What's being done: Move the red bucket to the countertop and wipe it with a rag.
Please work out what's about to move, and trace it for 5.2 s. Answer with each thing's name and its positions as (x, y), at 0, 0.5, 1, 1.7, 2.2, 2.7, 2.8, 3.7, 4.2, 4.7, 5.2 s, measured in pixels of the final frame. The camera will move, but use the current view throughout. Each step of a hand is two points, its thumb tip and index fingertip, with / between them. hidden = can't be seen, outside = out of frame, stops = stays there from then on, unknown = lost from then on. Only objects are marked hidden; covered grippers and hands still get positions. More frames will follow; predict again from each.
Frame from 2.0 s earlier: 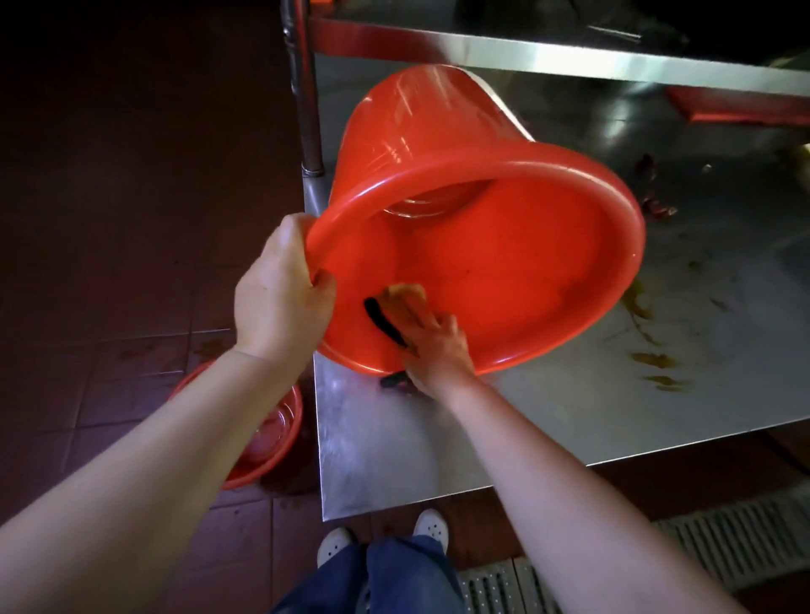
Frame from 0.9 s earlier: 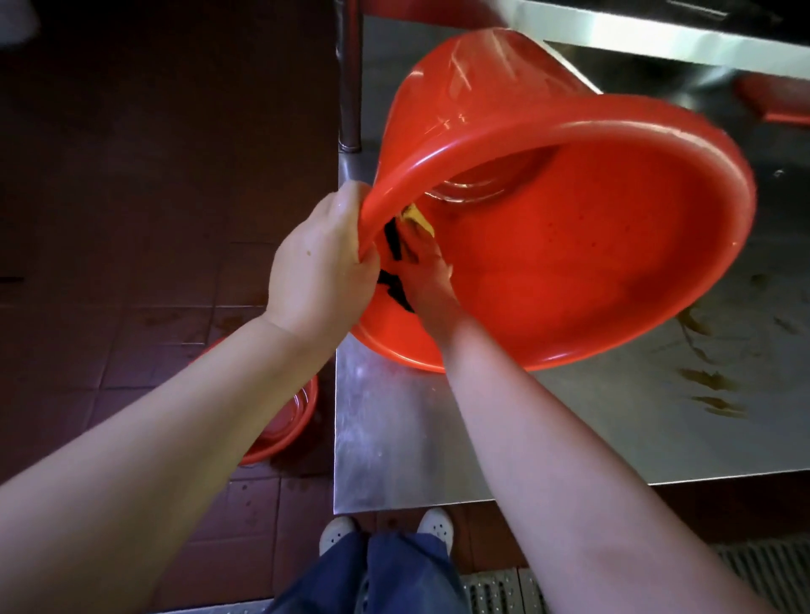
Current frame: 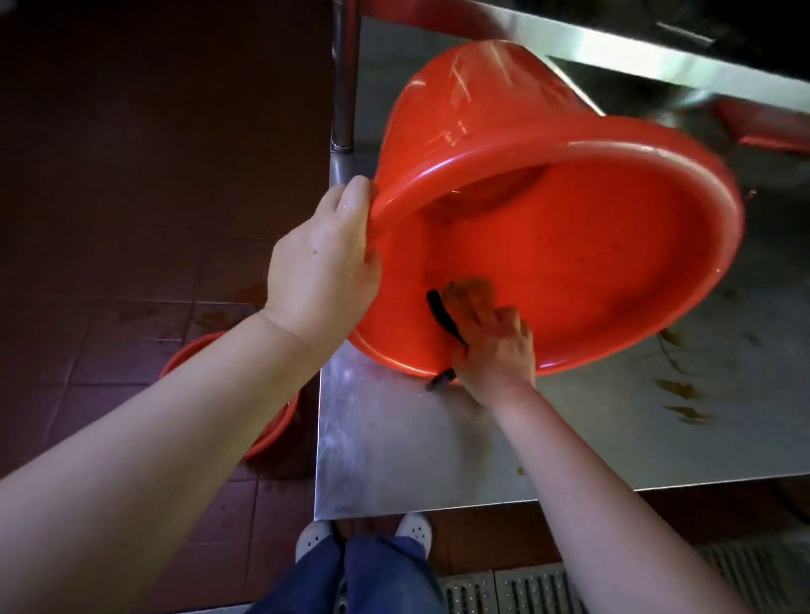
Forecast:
large red bucket with wire handle: (532, 215) (524, 228) (504, 215) (521, 223) (534, 217) (546, 212) (556, 204) (571, 221) (576, 230) (544, 234) (563, 248)
yellow rag with black trim: (461, 310) (387, 315) (441, 319) (450, 312) (495, 264) (466, 240) (491, 227) (406, 285) (529, 323) (477, 320) (415, 296)
left hand: (359, 235)/(364, 212) (360, 212)/(361, 170) (358, 315)/(323, 300) (361, 285)/(333, 256) (350, 254)/(350, 228) (352, 245)/(355, 219) (357, 236)/(362, 203) (392, 215)/(397, 194) (411, 220)/(422, 194) (387, 195)/(393, 161) (397, 270)/(381, 265)
right hand: (461, 345)/(446, 292) (372, 369)/(375, 296) (438, 366)/(426, 304) (422, 329)/(431, 291) (491, 287)/(491, 248) (471, 259)/(460, 224) (494, 246)/(487, 217) (380, 318)/(396, 258) (506, 361)/(505, 309) (469, 365)/(451, 299) (394, 336)/(397, 273)

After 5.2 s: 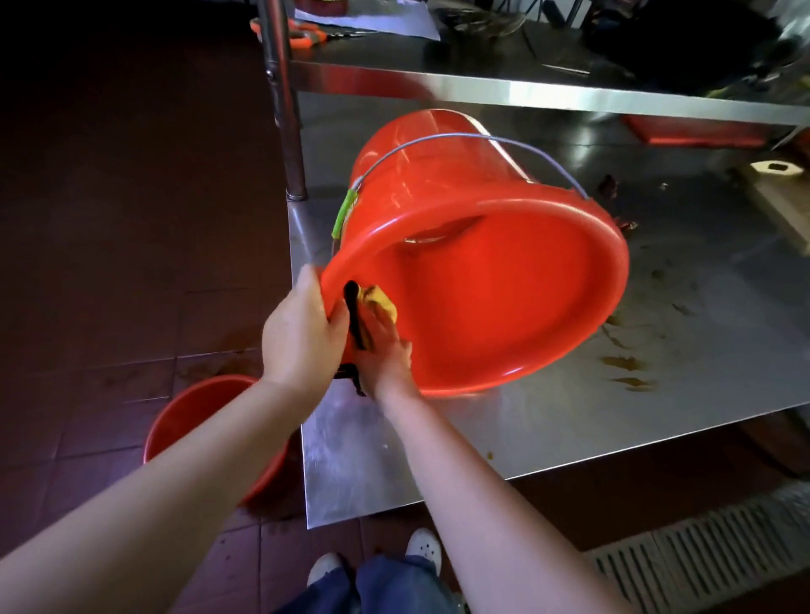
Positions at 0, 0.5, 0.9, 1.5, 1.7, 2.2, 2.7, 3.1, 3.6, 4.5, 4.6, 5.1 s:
large red bucket with wire handle: (468, 256) (469, 257) (471, 254) (476, 245) (481, 252) (476, 248) (489, 256) (493, 263) (466, 262) (482, 259) stops
yellow rag with black trim: (370, 314) (428, 324) (443, 293) (422, 265) (466, 255) (424, 260) (377, 315) (480, 344) (445, 339) (463, 330) (411, 330) (467, 291)
left hand: (341, 292)/(327, 290) (330, 286)/(323, 262) (325, 279)/(322, 260) (323, 274)/(321, 254) (330, 279)/(332, 258) (322, 270)/(325, 248) (354, 263)/(351, 239) (362, 274)/(361, 255) (357, 248)/(363, 207) (339, 315)/(332, 294) (346, 307)/(338, 290) (330, 305)/(329, 280)
right hand: (356, 351)/(351, 297) (407, 348)/(406, 311) (440, 323)/(426, 284) (422, 286)/(413, 252) (471, 263)/(480, 234) (413, 277)/(419, 253) (361, 362)/(350, 316) (459, 380)/(457, 331) (449, 370)/(419, 326) (457, 365)/(449, 325) (394, 353)/(396, 313) (462, 332)/(459, 287)

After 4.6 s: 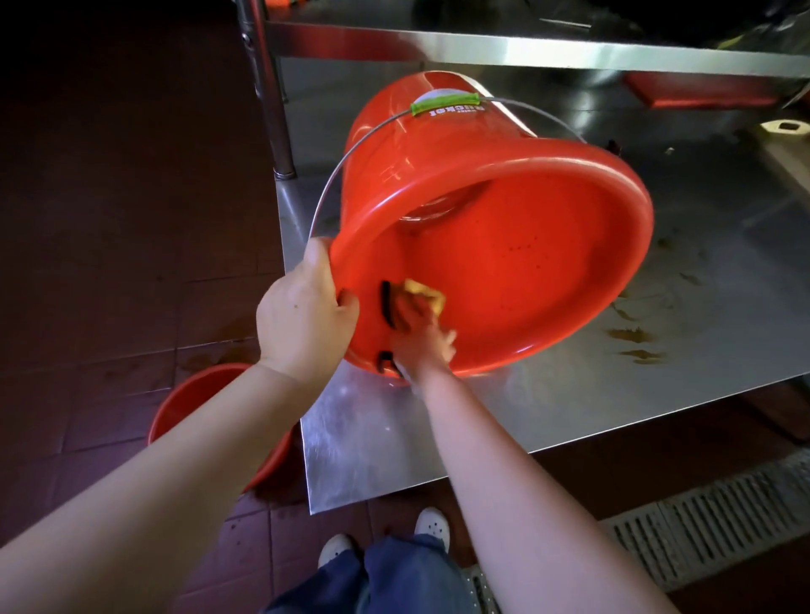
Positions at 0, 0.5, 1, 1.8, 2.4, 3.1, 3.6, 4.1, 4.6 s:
large red bucket with wire handle: (483, 225) (478, 224) (482, 218) (454, 209) (467, 211) (466, 221) (455, 226) (466, 240) (463, 231)
yellow rag with black trim: (410, 308) (467, 265) (394, 275) (425, 230) (362, 277) (355, 309) (420, 319) (464, 296) (381, 282)
left hand: (338, 284)/(328, 265) (321, 282)/(318, 255) (328, 283)/(328, 234) (317, 277)/(321, 228) (319, 272)/(315, 234) (318, 247)/(326, 205) (327, 320)/(286, 295) (307, 282)/(298, 265) (303, 270)/(293, 254)
right hand: (393, 333)/(393, 291) (463, 308)/(458, 261) (398, 299)/(379, 258) (428, 247)/(421, 212) (351, 308)/(345, 266) (345, 353)/(329, 297) (419, 352)/(401, 317) (448, 337)/(442, 291) (379, 314)/(367, 271)

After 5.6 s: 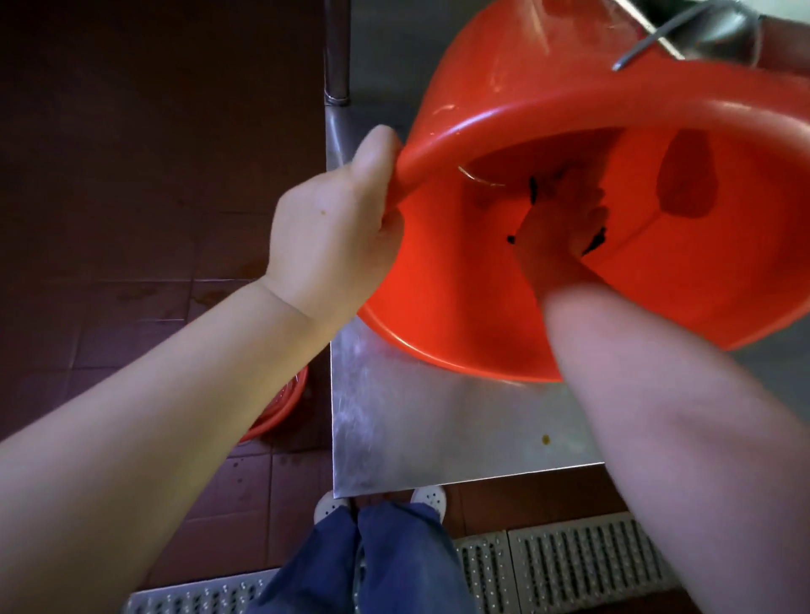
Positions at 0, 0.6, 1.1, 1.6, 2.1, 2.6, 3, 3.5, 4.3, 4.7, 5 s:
large red bucket with wire handle: (595, 184) (528, 124) (544, 126) (552, 170) (606, 198) (631, 227) (575, 216) (614, 203) (615, 216) (575, 198) (570, 203)
yellow rag with black trim: (559, 190) (463, 252) (403, 245) (507, 244) (417, 267) (524, 262) (391, 340) (476, 224) (427, 277) (470, 211) (409, 288)
left hand: (368, 201)/(380, 174) (329, 155)/(339, 116) (356, 162)/(362, 131) (371, 137)/(380, 76) (394, 247)/(366, 234) (403, 251)/(376, 227) (358, 261)/(340, 245) (380, 237)/(360, 224) (399, 292)/(370, 281) (377, 284)/(344, 256) (369, 314)/(347, 284)
right hand: (552, 197)/(568, 173) (476, 286)/(441, 246) (361, 284)/(373, 220) (496, 298)/(488, 243) (406, 319)/(431, 226) (516, 306)/(509, 252) (423, 386)/(402, 286) (486, 265)/(470, 188) (434, 311)/(437, 245) (486, 229)/(472, 181) (405, 323)/(405, 274)

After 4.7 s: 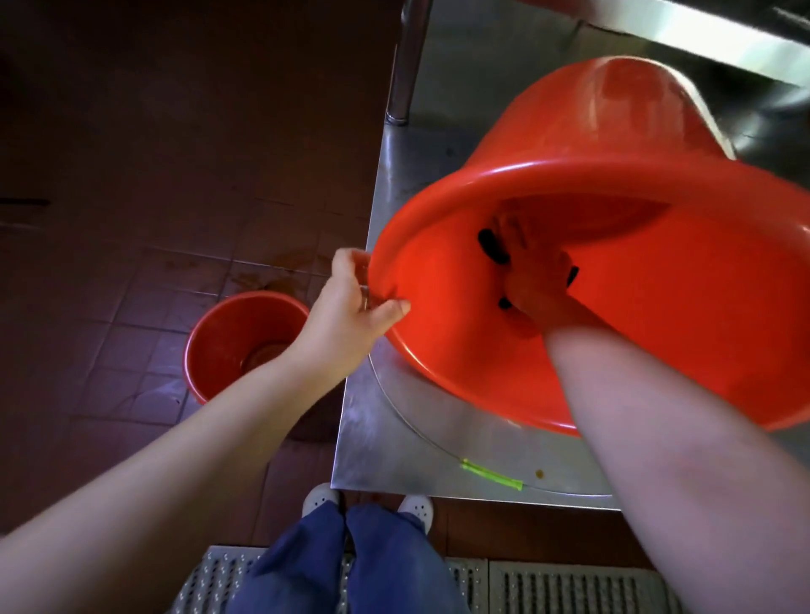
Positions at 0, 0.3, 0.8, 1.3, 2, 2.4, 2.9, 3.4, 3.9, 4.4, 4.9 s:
large red bucket with wire handle: (601, 253) (597, 256) (600, 251) (611, 257) (603, 242) (614, 240) (621, 249) (638, 263) (630, 264) (628, 252) (628, 265)
yellow rag with black trim: (502, 243) (433, 308) (506, 240) (435, 314) (489, 243) (465, 267) (519, 240) (493, 267) (486, 256) (523, 247) (454, 301)
left hand: (404, 300)/(379, 271) (392, 326)/(377, 295) (397, 277)/(384, 242) (404, 310)/(400, 296) (378, 272)/(381, 265) (413, 233)/(420, 225) (398, 294)/(399, 277) (409, 245)/(406, 239) (414, 293)/(396, 291) (430, 224)/(388, 191) (425, 300)/(413, 282)
right hand: (516, 262)/(510, 216) (423, 339)/(432, 293) (515, 264)/(504, 221) (425, 360)/(427, 305) (491, 272)/(492, 223) (461, 320)/(466, 254) (528, 268)/(521, 219) (486, 315)/(491, 248) (481, 291)/(490, 239) (538, 278)/(528, 223) (445, 352)/(443, 295)

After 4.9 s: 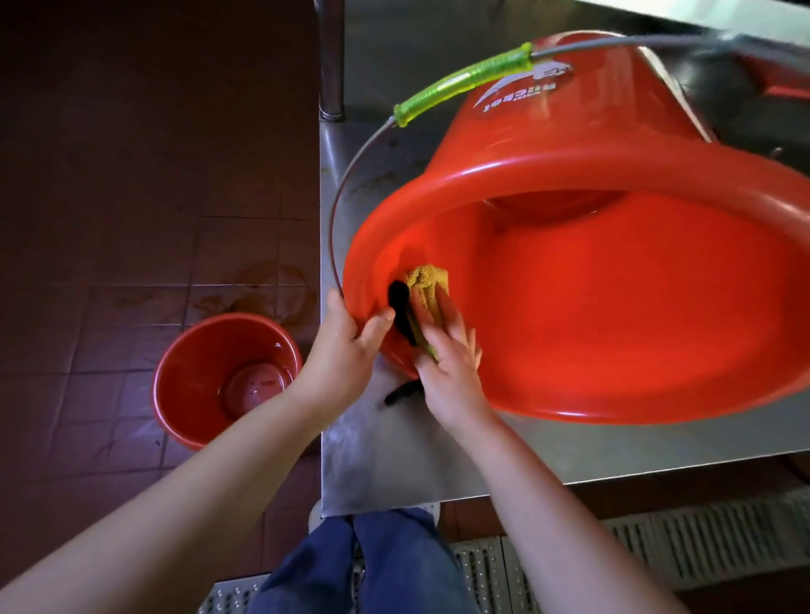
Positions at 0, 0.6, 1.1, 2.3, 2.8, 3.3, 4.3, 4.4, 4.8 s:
large red bucket with wire handle: (585, 241) (569, 235) (583, 248) (577, 245) (578, 255) (568, 248) (573, 249) (581, 253) (576, 243)
yellow rag with black trim: (418, 301) (461, 230) (454, 250) (478, 239) (461, 270) (423, 266) (415, 293) (425, 283) (483, 241)
left hand: (386, 307)/(370, 290) (365, 317)/(342, 294) (353, 270)/(341, 246) (386, 336)/(368, 311) (365, 287)/(349, 267) (356, 340)/(340, 325) (375, 324)/(354, 307) (373, 315)/(353, 298) (376, 316)/(359, 300)
right hand: (418, 356)/(405, 297) (464, 261)/(462, 209) (461, 289)/(450, 232) (486, 264)/(478, 218) (476, 307)/(462, 253) (427, 306)/(426, 253) (419, 342)/(410, 284) (435, 334)/(423, 276) (490, 261)/(479, 221)

